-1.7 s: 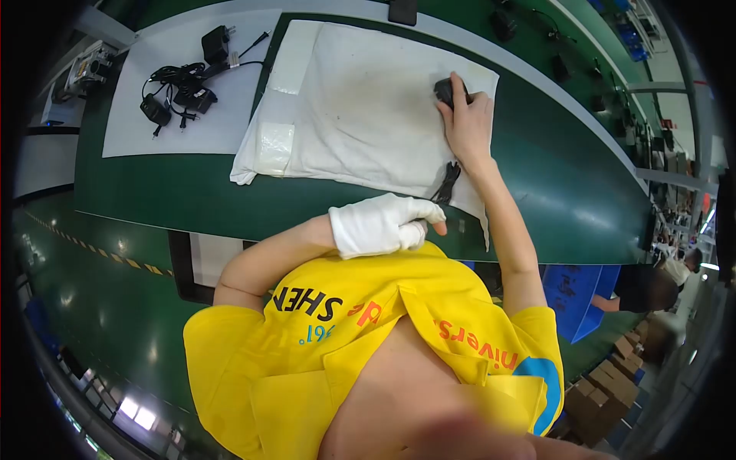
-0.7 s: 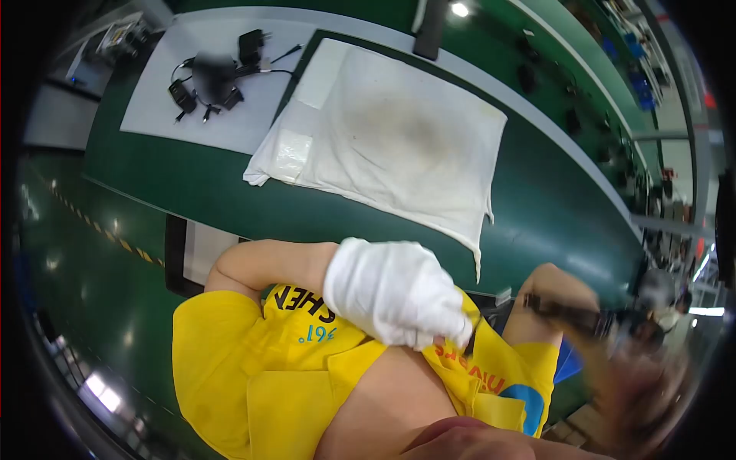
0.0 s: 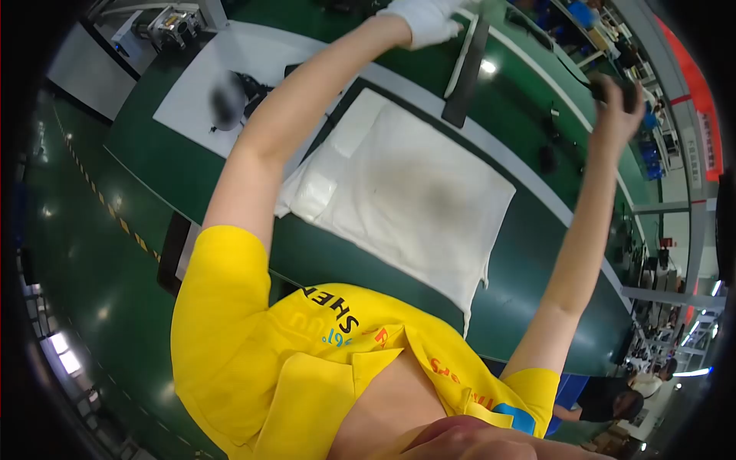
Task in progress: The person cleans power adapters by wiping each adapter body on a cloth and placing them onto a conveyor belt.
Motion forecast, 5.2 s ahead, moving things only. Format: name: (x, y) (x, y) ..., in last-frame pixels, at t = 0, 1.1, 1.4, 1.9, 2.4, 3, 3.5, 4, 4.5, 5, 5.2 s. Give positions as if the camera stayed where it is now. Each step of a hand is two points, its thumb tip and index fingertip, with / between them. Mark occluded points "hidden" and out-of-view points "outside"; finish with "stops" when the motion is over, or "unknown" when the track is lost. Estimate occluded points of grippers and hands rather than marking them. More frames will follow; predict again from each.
black power adapter: (615, 92) (565, 143) (550, 157) stops
black power adapter: hidden (582, 222) (623, 245) (483, 214) (530, 216) (628, 253) (592, 459) (632, 313) (600, 141) (510, 114) (542, 158)
black power adapter: hidden (365, 6) (365, 6) (365, 6) (365, 6) (365, 6) (365, 6) (365, 6) (379, 11) (386, 14) (388, 15)
left hand: (448, 21)/outside (446, 242)/(463, 145) (444, 321)/(478, 275) (413, 293)/(439, 268) (414, 300)/(440, 275) (424, 314)/(464, 295) (441, 372)/(484, 383) (426, 354)/(476, 359) (464, 7)/outside (413, 40)/(410, 23) (392, 21)/(382, 12)
right hand: (605, 81)/(628, 84) (505, 129)/(526, 91) (626, 227)/(644, 223) (463, 217)/(486, 190) (486, 215)/(518, 187) (624, 253)/(624, 217) outside outside (577, 118)/(597, 133) (495, 111)/(512, 124) (501, 117)/(530, 121)

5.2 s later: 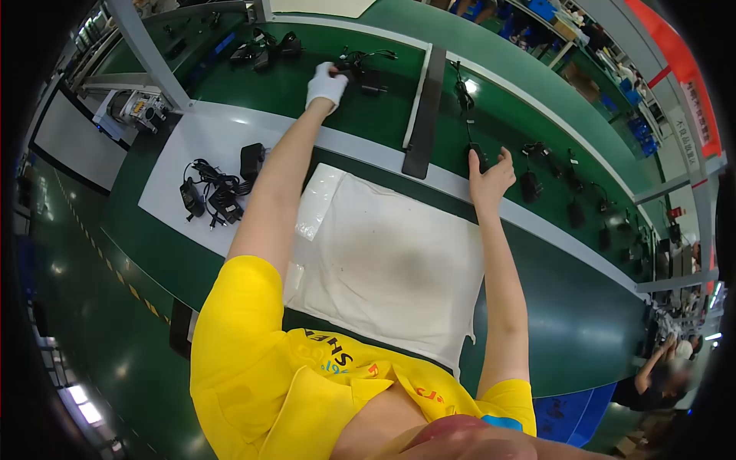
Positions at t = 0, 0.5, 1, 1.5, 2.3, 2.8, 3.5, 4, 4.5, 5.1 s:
black power adapter: (338, 68) (323, 432) (527, 408) (579, 375) (457, 291) (629, 433) outside (451, 256) (463, 145) (464, 169)
left hand: (341, 75)/(330, 67) (393, 247)/(342, 67) (415, 337)/(452, 305) (384, 324)/(410, 306) (407, 333)/(400, 340) (413, 450)/(425, 445) (399, 427)/(404, 427) (403, 134)/(390, 145) (415, 81)/(417, 69) (371, 101)/(367, 88)
right hand: (469, 155)/(502, 151) (362, 188)/(442, 97) (581, 256)/(571, 233) (606, 326)/(612, 266) (427, 288)/(443, 260) unknown

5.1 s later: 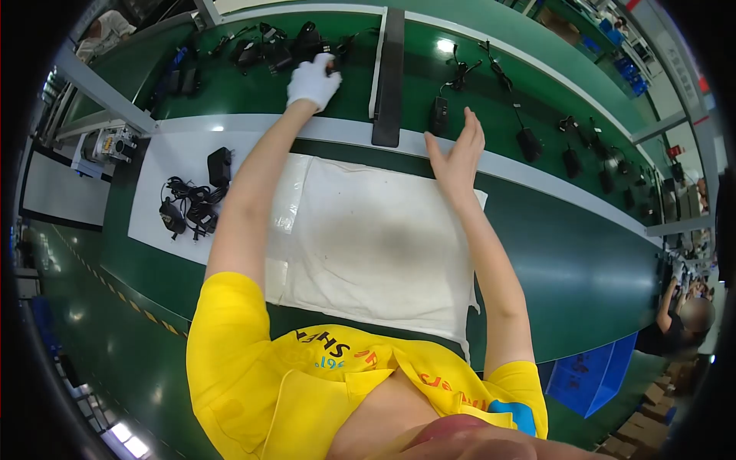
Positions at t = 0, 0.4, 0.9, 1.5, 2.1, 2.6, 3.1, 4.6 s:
black power adapter: (330, 62) (296, 268) (508, 255) (426, 240) (548, 267) hidden outside (409, 107)
left hand: (337, 75)/(331, 62) (326, 303)/(261, 250) (392, 354)/(407, 321) (385, 354)/(397, 348) (394, 381)/(418, 374) (417, 443)/(427, 444) (388, 392)/(397, 386) (350, 72)/(347, 57)
right hand: (428, 137)/(465, 110) (307, 267)/(274, 203) (491, 222)/(526, 185) (409, 252)/(418, 220) (528, 255)/(573, 194) outside (606, 447)/(618, 442) (385, 123)/(416, 100)

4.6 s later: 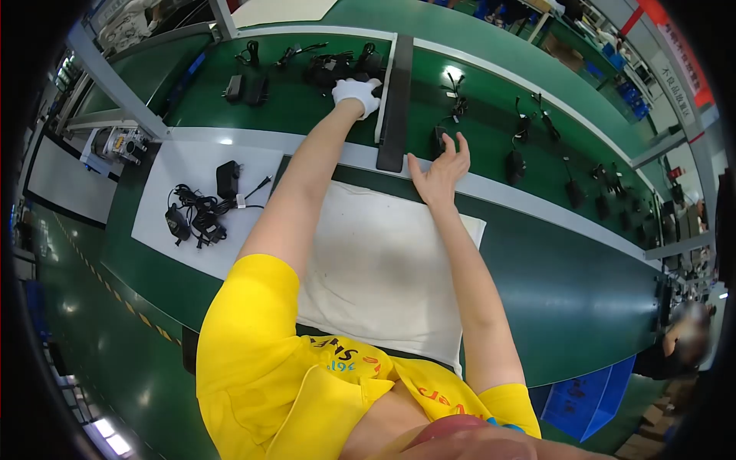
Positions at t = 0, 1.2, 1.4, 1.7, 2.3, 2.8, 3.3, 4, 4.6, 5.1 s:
black power adapter: hidden hidden (285, 121) (293, 119) (167, 148) (153, 173) stops
black power adapter: (370, 63) (370, 63) (370, 63) (370, 63) (370, 63) (370, 63) (317, 42) (337, 236) (342, 214) (356, 169)
left hand: (377, 98)/(375, 82) (314, 103)/(316, 88) (260, 107)/(265, 104) (319, 115)/(316, 84) (182, 133)/(184, 123) (342, 91)/(339, 67) (326, 44)/(330, 45) (340, 316)/(351, 307) (314, 295)/(324, 290) (303, 288)/(313, 285)
right hand: (413, 156)/(447, 134) (398, 153)/(424, 129) (395, 153)/(420, 129) (393, 152)/(417, 129) (387, 148)/(410, 125) (385, 147)/(406, 125) (359, 121)/(326, 128) (332, 216)/(380, 190) (346, 220)/(349, 186) (367, 179)/(384, 165)

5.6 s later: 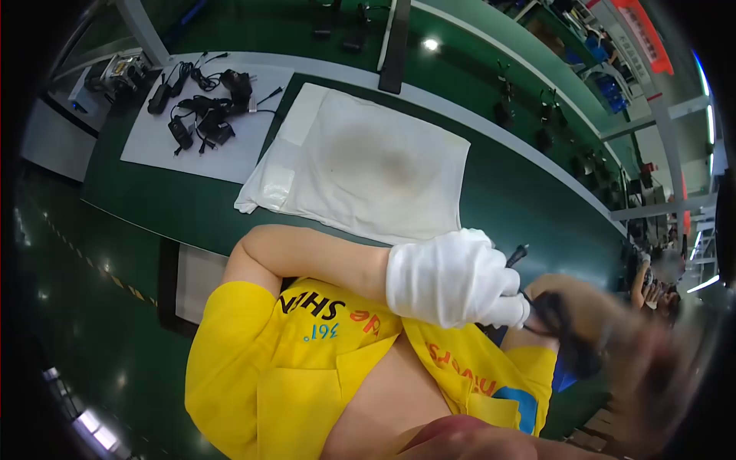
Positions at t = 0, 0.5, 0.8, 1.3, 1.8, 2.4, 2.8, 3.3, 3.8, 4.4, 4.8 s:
black power adapter: (660, 374) (539, 137) (479, 70) (515, 97) stops
black power adapter: (353, 39) (353, 39) (365, 33) (383, 24) (476, 67) (435, 126) (433, 145) (528, 217) (622, 320) (447, 73) (424, 68)
black power adapter: (323, 25) (323, 25) (323, 25) (323, 25) (323, 25) (323, 25) (323, 25) (323, 25) (323, 25) (351, 22) (366, 21)
left hand: (489, 302)/(507, 305) (427, 133)/(443, 129) (392, 11)/(395, 1) (381, 42)/(382, 32) (355, 243)/(398, 171) (372, 230)/(388, 205) (386, 239)/(408, 219) (488, 293)/(503, 283) (444, 248)/(473, 248) (376, 42)/(378, 24) (367, 47)/(363, 33)

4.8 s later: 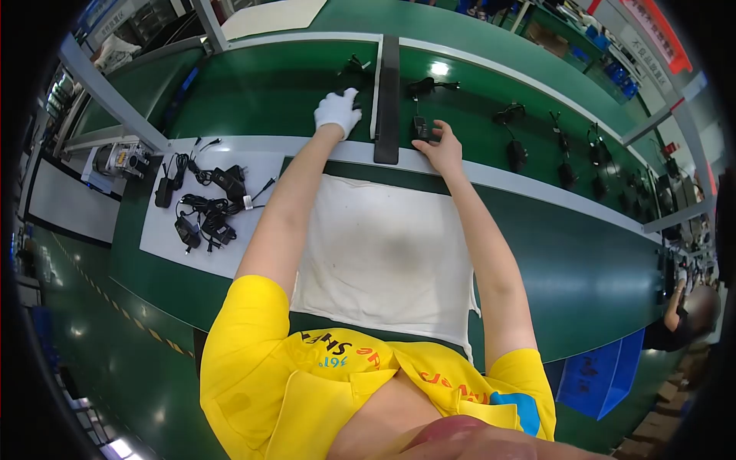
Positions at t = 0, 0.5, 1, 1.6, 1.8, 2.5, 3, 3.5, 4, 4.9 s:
black power adapter: (230, 182) (230, 182) (230, 182) (230, 182) (230, 182) (230, 182) (230, 182) (230, 182) (230, 182) (224, 128)
black power adapter: (422, 130) (447, 184) stops
black power adapter: (346, 87) (336, 170) (483, 172) (430, 240) (407, 241) (657, 390) (629, 336) (406, 310) (484, 20) (386, 166)
left hand: (359, 111)/(352, 94) (347, 194)/(336, 129) (407, 354)/(423, 305) (371, 349)/(375, 340) (376, 339)/(379, 332) (449, 420)/(471, 416) (380, 358)/(401, 348) (299, 198)/(311, 169) (293, 264)/(291, 231) (225, 136)/(216, 121)
right hand: (415, 143)/(436, 124) (330, 197)/(357, 115) (474, 192)/(494, 171) (412, 264)/(432, 233) (410, 248)/(422, 216) unknown

